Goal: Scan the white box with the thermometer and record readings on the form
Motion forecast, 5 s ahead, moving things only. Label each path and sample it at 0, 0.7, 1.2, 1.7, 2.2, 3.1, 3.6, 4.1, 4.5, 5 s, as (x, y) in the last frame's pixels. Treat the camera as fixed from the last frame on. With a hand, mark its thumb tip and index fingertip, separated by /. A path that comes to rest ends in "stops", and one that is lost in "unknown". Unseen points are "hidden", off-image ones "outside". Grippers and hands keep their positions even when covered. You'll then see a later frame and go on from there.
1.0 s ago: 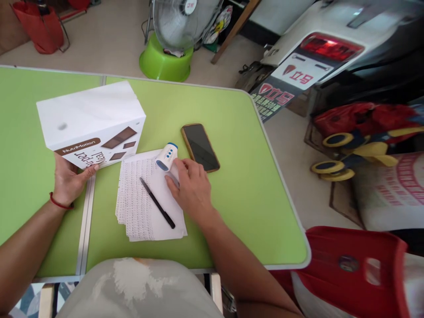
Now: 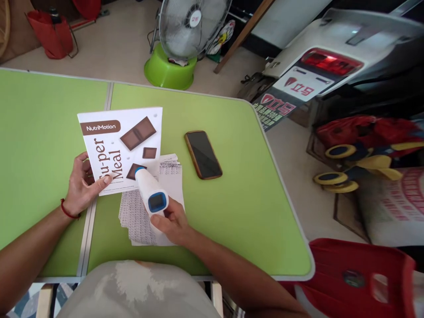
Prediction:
white NutriMotion box: (121, 148) (122, 148) (122, 148) (122, 149) (122, 149) (102, 131) (113, 131) (108, 129) stops
white and blue infrared thermometer: (151, 192) (149, 192) (149, 193) (149, 193) (149, 193) (162, 178) (175, 167) (178, 171) stops
left hand: (113, 179)/(96, 160) (114, 179)/(98, 157) (113, 180)/(97, 159) (113, 181)/(97, 158) (113, 180)/(97, 158) (104, 170)/(83, 148) (110, 173)/(83, 143) (108, 168)/(87, 143) (101, 171)/(60, 146) (118, 198)/(130, 191)
right hand: (150, 217)/(146, 208) (146, 218)/(143, 209) (146, 218)/(146, 213) (145, 218)/(146, 213) (145, 219)/(142, 210) (160, 196)/(160, 180) (171, 177)/(180, 167) (162, 187)/(166, 177) (158, 192)/(146, 185) (152, 198)/(156, 187)

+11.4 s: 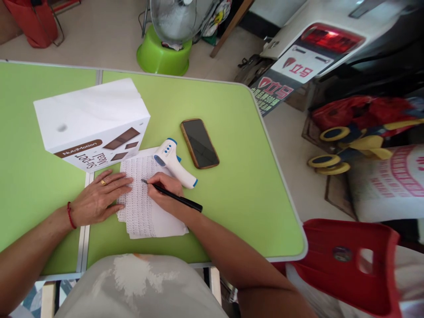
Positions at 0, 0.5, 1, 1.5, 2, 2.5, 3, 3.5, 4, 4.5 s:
black pen: (172, 194) (169, 201) (168, 198) (165, 190) (165, 192) (165, 191) (167, 191) stops
right hand: (152, 184)/(149, 188) (150, 187)/(144, 190) (148, 188)/(142, 188) (146, 181)/(141, 180) (147, 181)/(141, 180) (146, 181)/(141, 180) (148, 180)/(143, 180) stops

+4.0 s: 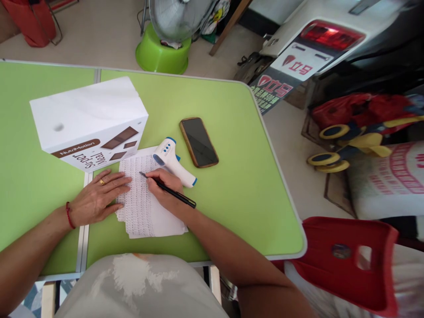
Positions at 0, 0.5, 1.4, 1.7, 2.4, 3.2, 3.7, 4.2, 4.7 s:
white NutriMotion box: (90, 122) (90, 122) (92, 123) (92, 124) (118, 143) stops
white and blue infrared thermometer: (172, 162) (172, 162) (172, 162) (170, 158) (163, 185) (146, 185) stops
black pen: (168, 190) (169, 191) (153, 207) (150, 203) stops
right hand: (150, 178)/(145, 179) (151, 180)/(146, 181) (147, 191)/(136, 191) (166, 168)/(175, 151) (144, 208)/(143, 198) (139, 210)/(139, 201) (140, 211)/(141, 202) stops

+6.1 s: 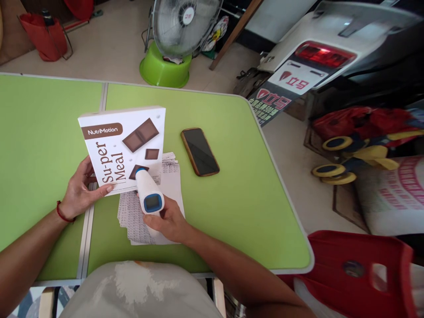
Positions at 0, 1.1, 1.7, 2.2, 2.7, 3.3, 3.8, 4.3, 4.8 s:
white NutriMotion box: (123, 149) (96, 127) (78, 129) (72, 131) stops
white and blue infrared thermometer: (150, 193) (170, 167) (175, 171) stops
black pen: (144, 202) (144, 202) (157, 210) (160, 208) (172, 199) (165, 197) stops
left hand: (114, 186)/(102, 158) (100, 167)/(76, 144) (90, 166)/(62, 152) (99, 192)/(72, 205) (121, 207)/(134, 193) stops
right hand: (141, 219)/(143, 209) (168, 175)/(176, 163) (152, 196)/(141, 191) (149, 196)/(155, 185) (151, 188)/(150, 186) (148, 186)/(142, 184) (150, 185)/(144, 184) stops

